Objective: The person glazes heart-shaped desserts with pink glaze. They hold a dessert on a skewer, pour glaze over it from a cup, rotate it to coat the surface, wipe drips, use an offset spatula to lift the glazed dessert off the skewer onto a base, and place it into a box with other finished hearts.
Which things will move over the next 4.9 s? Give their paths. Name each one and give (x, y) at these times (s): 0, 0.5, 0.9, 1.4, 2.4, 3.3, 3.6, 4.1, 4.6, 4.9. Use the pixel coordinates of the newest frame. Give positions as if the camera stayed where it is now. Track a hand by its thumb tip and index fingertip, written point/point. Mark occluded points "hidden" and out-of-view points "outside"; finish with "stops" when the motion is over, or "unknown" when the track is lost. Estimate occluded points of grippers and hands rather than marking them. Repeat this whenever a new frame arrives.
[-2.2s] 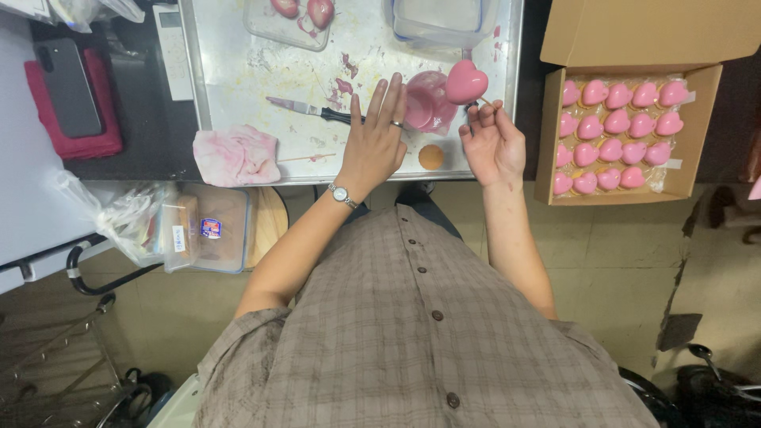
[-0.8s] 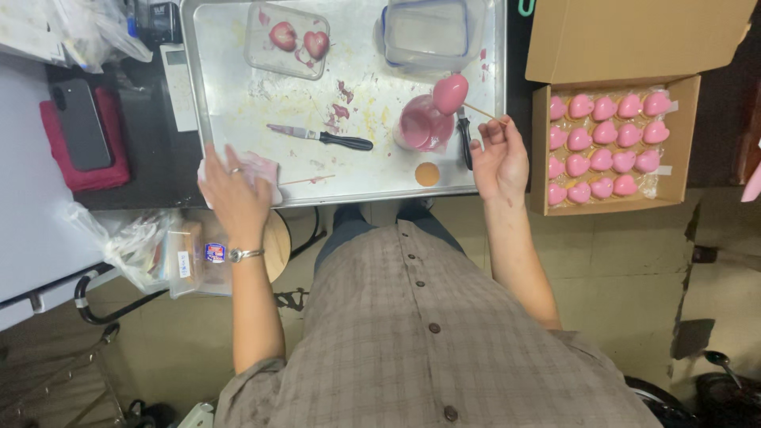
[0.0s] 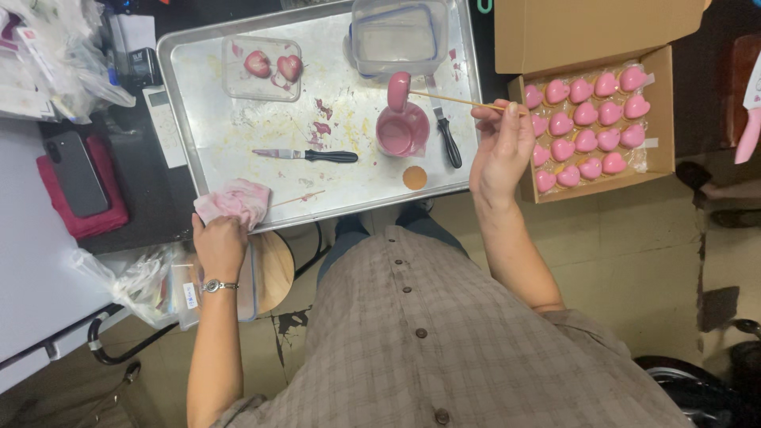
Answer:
pink glazed heart dessert: (398, 92) (397, 78) (391, 90) (385, 129) (391, 109) (394, 91) (389, 92) (400, 71) (415, 76) (407, 76)
wooden skewer: (458, 101) (469, 99) (466, 113) (455, 128) (439, 136) (448, 123) (456, 112) (455, 93) (455, 98) (447, 98)
left hand: (246, 216)/(238, 224) (230, 220)/(227, 204) (289, 162)/(281, 119) (368, 145)/(385, 103) (386, 152)/(389, 108) (398, 150)/(406, 110) (406, 163)/(414, 130) (418, 179)/(426, 128) (355, 122)/(392, 93) (383, 150)/(437, 116)
right hand: (516, 109)/(502, 107) (519, 113)/(506, 107) (518, 125)/(506, 122) (530, 122)/(514, 121) (476, 155)/(476, 153) (511, 158)/(498, 143) (526, 135)/(514, 128) (504, 111)/(495, 104) (485, 114)/(480, 107) (481, 114)/(473, 107)

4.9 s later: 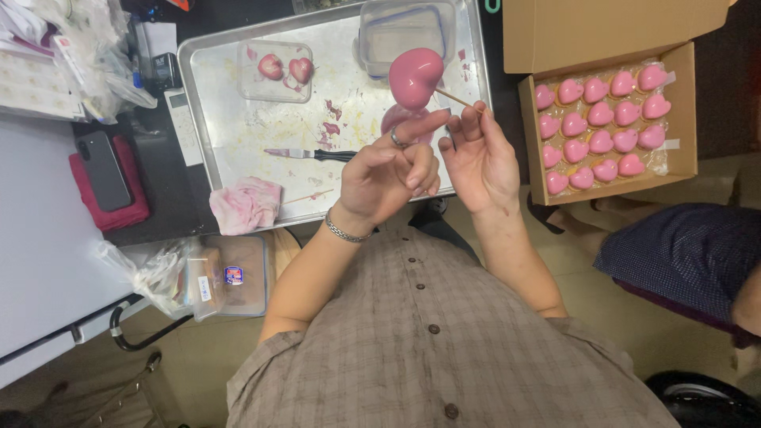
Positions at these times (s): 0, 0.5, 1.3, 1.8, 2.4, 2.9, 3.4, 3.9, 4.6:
pink glazed heart dessert: (415, 77) (419, 83) (455, 102) (455, 139) (448, 158) (474, 176) (517, 146) (499, 143) (492, 139)
wooden skewer: (455, 99) (460, 107) (477, 117) hidden hidden hidden hidden hidden hidden
left hand: (386, 149)/(441, 116) (392, 158)/(449, 91) (388, 168)/(446, 120) (385, 176)/(445, 132) (375, 174)/(445, 147) (371, 174)/(445, 122) (402, 165)/(402, 106) (393, 180)/(402, 135) (381, 185)/(397, 148)
right hand: (490, 114)/(481, 107) (489, 120)/(479, 114) (487, 124)/(478, 114) (475, 125)/(455, 124) (469, 140)/(454, 137) (477, 145)/(464, 143) (527, 127)/(506, 127) (509, 134)/(505, 131) (509, 131)/(498, 124)

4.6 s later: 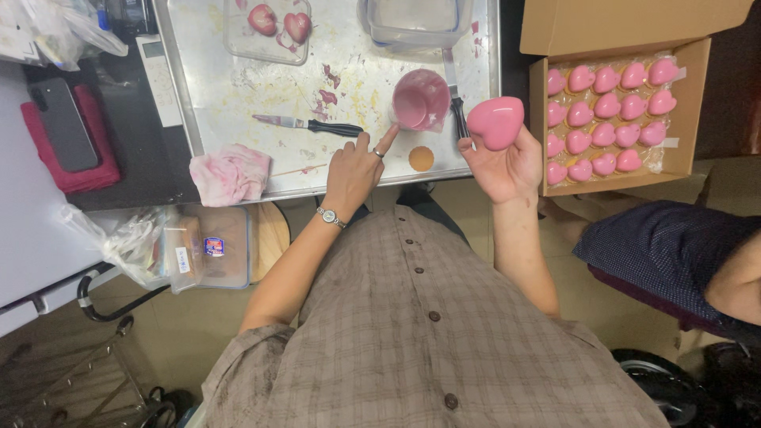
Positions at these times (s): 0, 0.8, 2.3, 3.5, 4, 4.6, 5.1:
pink glazed heart dessert: (496, 122) (498, 111) (455, 91) (391, 68) (427, 96) (437, 130) (437, 147)
wooden skewer: hidden hidden hidden (451, 98) (462, 116) hidden hidden
left hand: (374, 161)/(395, 123) (278, 175)/(256, 135) (228, 181)/(218, 182) (315, 173)/(330, 145) (317, 155)/(374, 85) (326, 171)/(382, 91) (328, 169)/(384, 93)
right hand: (514, 115)/(504, 108) (515, 117)/(505, 107) (503, 114)/(500, 104) (509, 122)/(497, 112) (479, 128)/(474, 119) (460, 131)/(452, 128) (460, 139)/(461, 130)

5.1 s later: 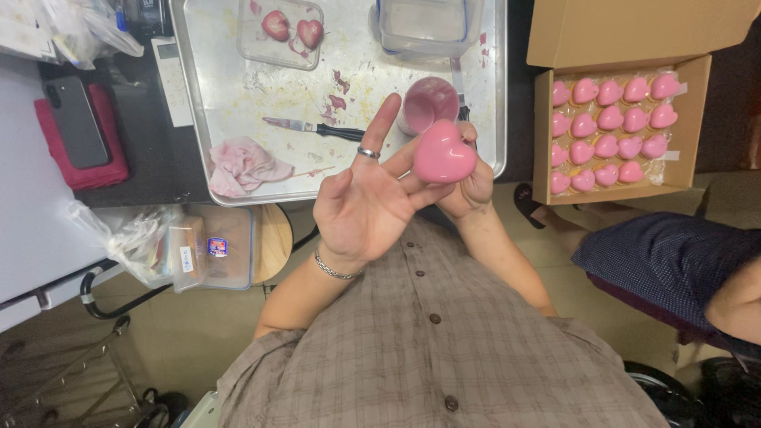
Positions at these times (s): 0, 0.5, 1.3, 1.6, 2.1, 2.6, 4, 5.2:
pink glazed heart dessert: (444, 153) (437, 154) (451, 158) (464, 151) (444, 136) (409, 116) (419, 152) (400, 145)
left hand: (340, 171)/(394, 99) (335, 181)/(393, 107) (276, 176)/(318, 99) (308, 162)/(281, 123) (234, 180)/(228, 152) (249, 156)/(265, 125) (333, 149)/(392, 109) (305, 160)/(362, 109)
right hand: (466, 146)/(468, 138) (471, 141)/(466, 137) (470, 147)/(476, 139) (487, 146)/(485, 140) (470, 133)/(459, 122) (461, 137)/(457, 127) (446, 140)/(433, 135) (438, 156)/(435, 147)

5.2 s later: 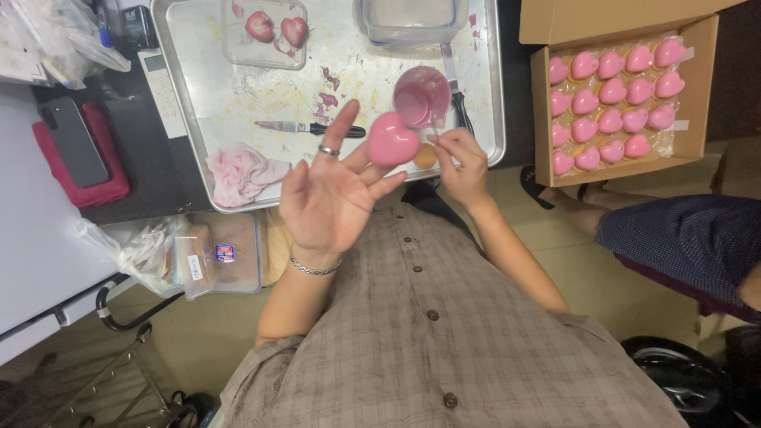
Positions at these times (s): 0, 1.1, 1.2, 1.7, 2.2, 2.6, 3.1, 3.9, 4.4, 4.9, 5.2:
pink glazed heart dessert: (392, 139) (225, 154) (212, 157) (179, 200) (187, 185) (215, 170) (294, 149) (390, 171) (410, 157) (427, 149) (427, 147)
wooden skewer: (435, 128) (475, 82) stops
clean black-handled offset spatula: (457, 95) (507, 124) (514, 127) (289, 164) (321, 169) (357, 160) (447, 119) (559, 130) (552, 128) (521, 127) (519, 128)
left hand: (297, 163)/(352, 105) (156, 217)/(184, 153) (146, 224)/(173, 156) (128, 274)/(142, 205) (129, 258)/(147, 188) (154, 238)/(175, 171) (212, 201)/(247, 129) (298, 176)/(359, 115) (330, 156)/(383, 106) (357, 133)/(403, 95) (356, 129)/(403, 94)
right hand: (436, 145)/(433, 136) (518, 147)/(515, 141) (525, 153)/(520, 146) (321, 159)/(325, 153) (353, 167)/(359, 163) (389, 177)/(393, 166) (500, 139)/(512, 122) (677, 104)/(669, 101) (659, 104)/(648, 103) (609, 102)/(604, 101) (606, 106)/(602, 105)

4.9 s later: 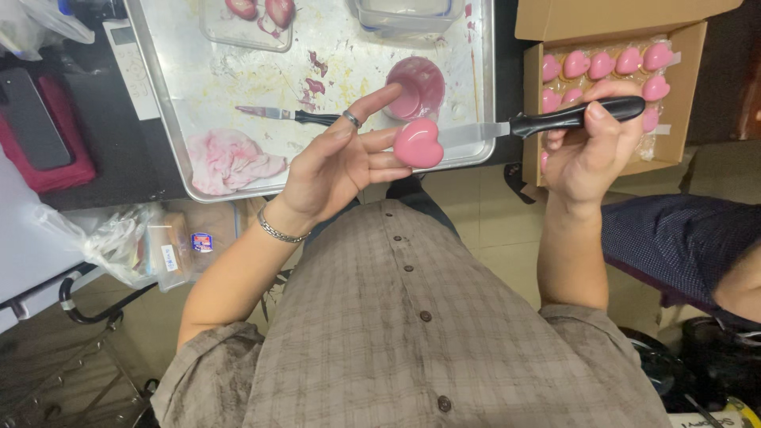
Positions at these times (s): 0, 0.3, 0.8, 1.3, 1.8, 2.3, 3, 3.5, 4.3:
pink glazed heart dessert: (417, 144) (417, 141) (414, 126) (442, 94) (441, 80) (437, 86) (455, 92) (465, 88) (452, 96)
clean black-handled offset spatula: (514, 127) (512, 128) (506, 120) (533, 102) (513, 93) (501, 100) (519, 107) (532, 103) (514, 109)
left hand: (346, 127)/(395, 86) (345, 122)/(395, 85) (344, 109)/(390, 80) (372, 115)/(386, 70) (410, 149)/(390, 79) (403, 157)/(402, 109) (326, 140)/(292, 95) (261, 169)/(215, 132) (215, 166)/(208, 146)
right hand: (599, 105)/(595, 103) (596, 108)/(593, 107) (590, 107)/(589, 104) (617, 99)/(608, 95) (576, 91)/(576, 86) (562, 91)/(560, 87) (579, 95)/(581, 91) (599, 94)/(596, 86) (573, 94)/(573, 90)

